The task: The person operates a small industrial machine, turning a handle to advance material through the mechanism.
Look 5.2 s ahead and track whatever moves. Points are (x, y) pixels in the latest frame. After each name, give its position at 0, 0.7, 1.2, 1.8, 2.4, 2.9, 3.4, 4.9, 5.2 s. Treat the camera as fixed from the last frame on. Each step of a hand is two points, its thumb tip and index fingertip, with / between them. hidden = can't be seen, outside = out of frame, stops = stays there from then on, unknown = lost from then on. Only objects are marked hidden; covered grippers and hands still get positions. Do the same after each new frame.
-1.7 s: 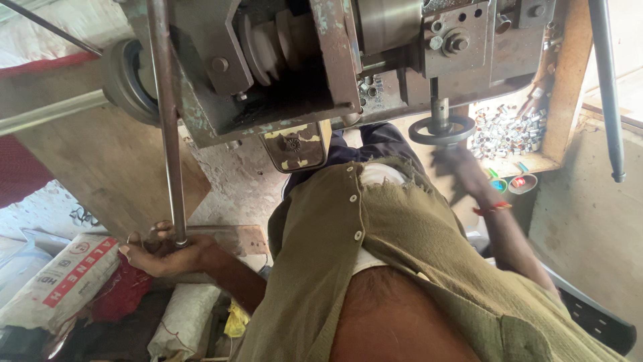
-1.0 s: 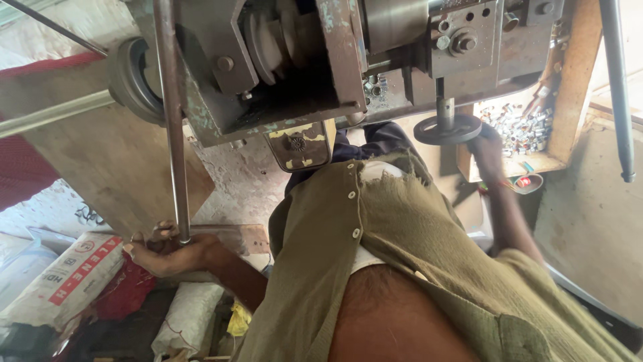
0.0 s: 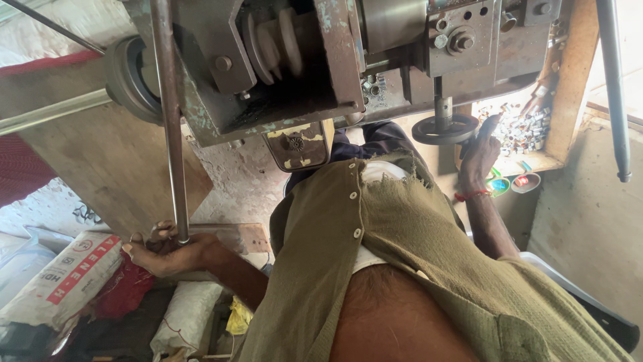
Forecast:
left hand: (134, 254)/(135, 232) (170, 229)/(137, 251) (140, 250)/(135, 235) (160, 235)/(133, 246) (161, 237)/(136, 244) (162, 233)/(132, 244) (139, 247)/(131, 232) (166, 234)/(139, 249) (173, 230)/(141, 248)
right hand: (493, 122)/(466, 148) (417, 138)/(417, 132) (455, 137)/(448, 136) (497, 124)/(460, 132) (475, 126)/(454, 147) (440, 152)/(431, 153) (440, 144)/(440, 133) (426, 138)/(427, 139) (425, 147)/(428, 144)

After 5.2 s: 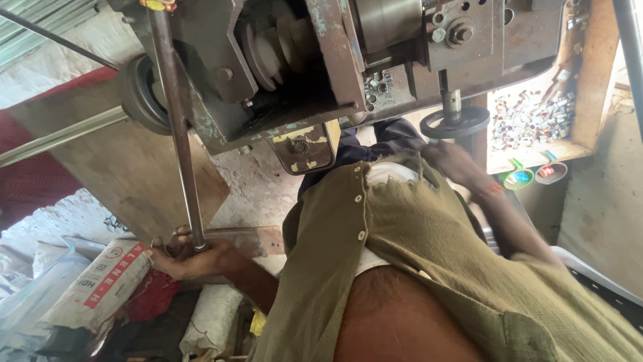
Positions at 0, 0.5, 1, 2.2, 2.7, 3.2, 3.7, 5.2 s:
left hand: (184, 234)/(155, 251) (169, 248)/(154, 241) (147, 258)/(156, 237) (181, 236)/(152, 246) (152, 260)/(154, 238) (169, 246)/(149, 245) (157, 255)/(151, 239) (153, 249)/(147, 239)
right hand: (435, 142)/(439, 138) (441, 143)/(440, 135) (478, 126)/(458, 136) (458, 145)/(449, 148) (447, 133)/(450, 130) (470, 127)/(454, 131) (503, 117)/(488, 132) (447, 130)/(442, 127)

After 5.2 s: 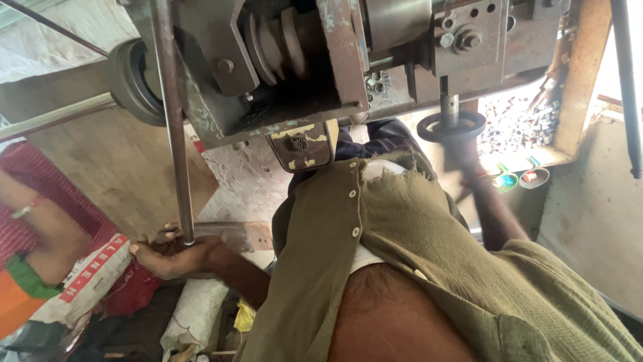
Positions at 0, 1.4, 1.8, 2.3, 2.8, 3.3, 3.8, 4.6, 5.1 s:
left hand: (147, 246)/(140, 235) (141, 253)/(145, 234) (179, 233)/(150, 250) (184, 232)/(139, 249) (164, 240)/(140, 239) (175, 229)/(143, 248) (171, 233)/(142, 247) (169, 232)/(133, 245) (184, 234)/(139, 244)
right hand: (445, 130)/(440, 127) (468, 133)/(458, 139) (443, 127)/(441, 124) (440, 133)/(436, 126) (505, 120)/(470, 140) (477, 125)/(461, 145) (442, 146)/(439, 146) (432, 132)/(434, 125) (504, 119)/(470, 144)

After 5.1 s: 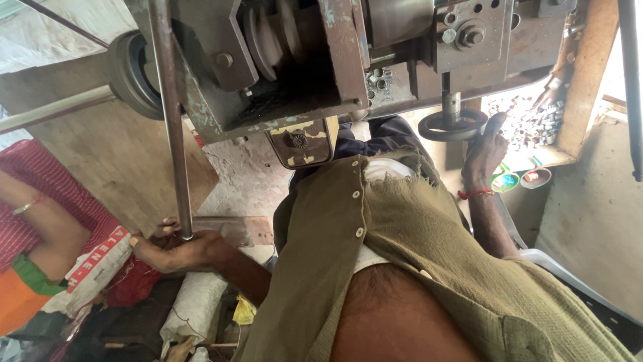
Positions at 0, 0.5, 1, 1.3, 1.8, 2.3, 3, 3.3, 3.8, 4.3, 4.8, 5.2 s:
left hand: (183, 230)/(138, 239) (158, 237)/(138, 234) (170, 227)/(140, 243) (175, 225)/(144, 242) (164, 227)/(137, 242) (171, 223)/(136, 238) (168, 233)/(134, 237) (176, 224)/(146, 242) (183, 230)/(137, 242) (200, 232)/(137, 239) (166, 225)/(138, 238) (170, 230)/(140, 241)
right hand: (506, 118)/(471, 143) (444, 129)/(443, 133) (425, 139)/(420, 135) (430, 130)/(433, 123) (439, 137)/(431, 138) (508, 115)/(476, 139) (466, 139)/(457, 145) (444, 122)/(442, 125) (460, 128)/(457, 118) (505, 116)/(469, 130) (491, 117)/(471, 142) (466, 131)/(459, 134)

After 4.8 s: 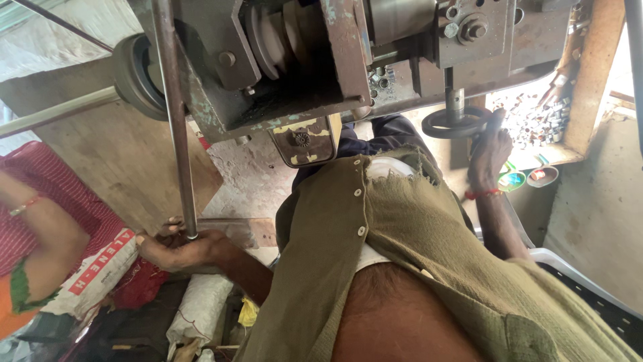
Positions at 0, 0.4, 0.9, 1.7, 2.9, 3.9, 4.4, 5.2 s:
left hand: (168, 224)/(140, 237) (172, 229)/(142, 239) (162, 240)/(157, 234) (159, 238)/(141, 232) (166, 226)/(136, 237) (167, 226)/(138, 240) (149, 240)/(140, 229) (164, 229)/(137, 236)
right hand: (493, 113)/(473, 139) (468, 128)/(461, 131) (439, 125)/(439, 124) (507, 114)/(471, 120) (442, 142)/(442, 136) (471, 124)/(456, 125) (513, 114)/(477, 140) (468, 136)/(462, 139)

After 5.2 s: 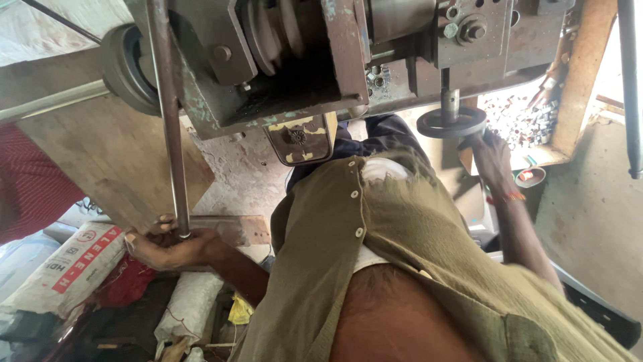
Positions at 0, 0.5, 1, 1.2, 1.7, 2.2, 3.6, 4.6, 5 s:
left hand: (157, 228)/(129, 235) (162, 229)/(135, 240) (161, 225)/(128, 239) (166, 225)/(131, 239) (169, 223)/(133, 240) (159, 229)/(131, 237) (150, 241)/(137, 235) (162, 235)/(140, 237) (168, 229)/(138, 243)
right hand: (463, 137)/(456, 140) (428, 128)/(430, 126) (433, 133)/(429, 130) (493, 116)/(462, 136) (509, 113)/(476, 142) (438, 125)/(437, 128) (496, 116)/(463, 124) (425, 132)/(423, 135) (415, 136)/(421, 133)

